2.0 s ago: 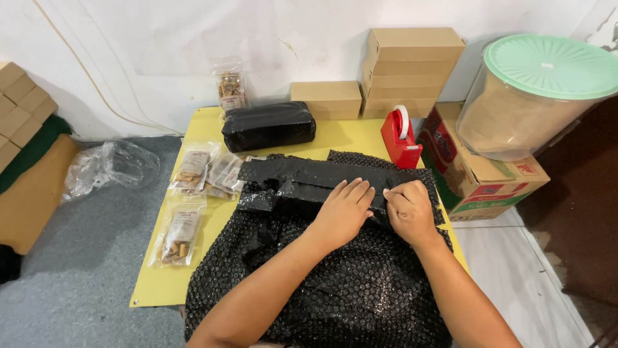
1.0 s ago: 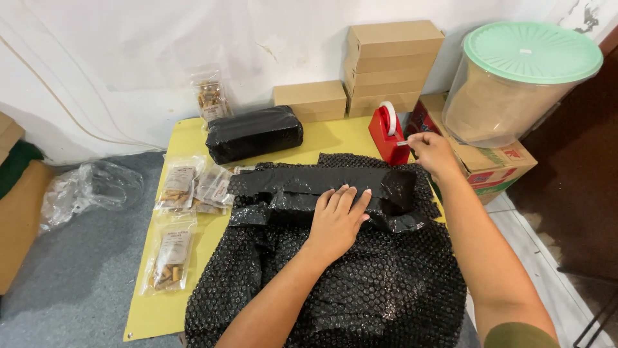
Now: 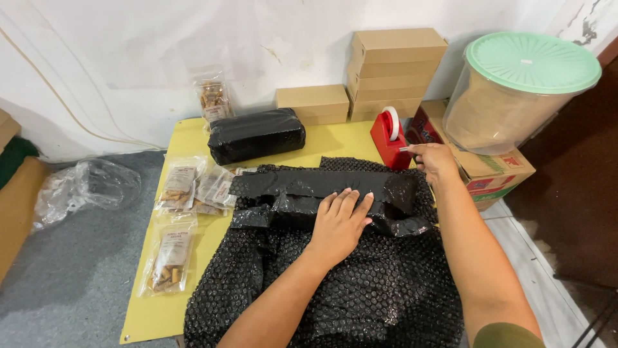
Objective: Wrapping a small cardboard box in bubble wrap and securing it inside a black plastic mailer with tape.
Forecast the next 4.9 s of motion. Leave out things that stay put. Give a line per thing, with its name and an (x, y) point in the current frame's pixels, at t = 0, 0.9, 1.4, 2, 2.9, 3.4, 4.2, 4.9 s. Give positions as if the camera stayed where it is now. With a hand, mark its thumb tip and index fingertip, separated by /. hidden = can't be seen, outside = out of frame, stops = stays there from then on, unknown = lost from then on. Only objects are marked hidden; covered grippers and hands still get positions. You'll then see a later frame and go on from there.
short strip of clear tape: (407, 148) (416, 150) (387, 190) (385, 201) (379, 200) (379, 200) (378, 204) (380, 207)
left hand: (373, 217)/(372, 194) (373, 220)/(372, 197) (373, 219)/(373, 195) (373, 221)/(373, 196) (372, 220)/(372, 196) (373, 221)/(370, 194) (371, 233)/(376, 201) (370, 233)/(378, 203)
right hand: (411, 148)/(414, 149) (422, 152)/(422, 150) (391, 192)/(394, 187) (391, 199)/(401, 184) (392, 210)/(403, 202) (393, 210)/(403, 201) (400, 210)/(407, 202) (398, 227)/(389, 189)

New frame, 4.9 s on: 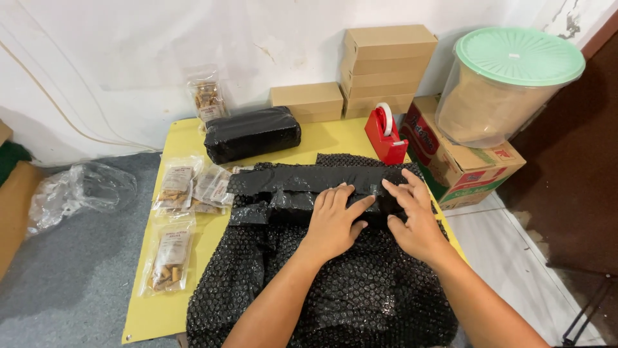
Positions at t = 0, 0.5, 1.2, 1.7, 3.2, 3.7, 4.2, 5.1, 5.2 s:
box in black plastic mailer with open ends: (326, 194) (325, 192) (327, 196) (317, 192) (314, 181) (317, 181) (318, 176) stops
short strip of clear tape: (375, 198) (373, 195) hidden hidden hidden hidden (360, 162) (362, 167) (362, 167)
left hand: (366, 224)/(373, 195) (361, 214)/(357, 187) (310, 221)/(297, 168) (310, 217)/(295, 171) (309, 209)/(300, 167) (309, 208)/(301, 166) (307, 204)/(297, 164) stops
right hand: (392, 218)/(383, 181) (383, 230)/(365, 225) (365, 217)/(354, 166) (336, 213)/(325, 164) (335, 201)/(329, 172) (335, 201)/(331, 172) (358, 141)/(353, 135) (399, 131)/(401, 135) (400, 135)/(402, 141)

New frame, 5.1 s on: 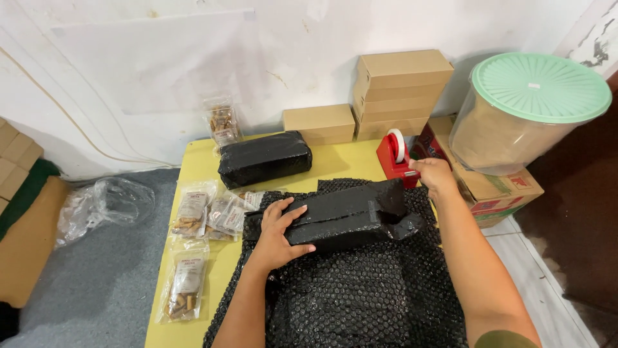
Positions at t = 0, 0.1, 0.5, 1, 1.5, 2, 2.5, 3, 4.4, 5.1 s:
box in black plastic mailer with open ends: (330, 218) (331, 219) (330, 217) (330, 217) (327, 229) (320, 229) (322, 229) (322, 230) (327, 230) (328, 232)
short strip of clear tape: hidden (409, 174) (413, 178) (411, 191) (387, 198) (329, 220) (327, 222) (327, 225) (330, 229) (330, 234)
left hand: (315, 248)/(307, 206) (315, 248)/(307, 206) (315, 249)/(307, 207) (315, 249)/(305, 208) (288, 224)/(283, 198) (280, 233)/(285, 214) (310, 239)/(320, 218) (319, 240)/(327, 221) (324, 247)/(331, 230) (323, 255)/(326, 254)
right hand: (412, 163)/(415, 166) (413, 168)/(415, 172) (417, 180)/(417, 182) (415, 200)/(411, 197) (403, 212)/(390, 202) (347, 233)/(330, 226) (350, 224)/(329, 228) (350, 220)/(329, 229) (361, 231)/(354, 214) (332, 249)/(328, 237)

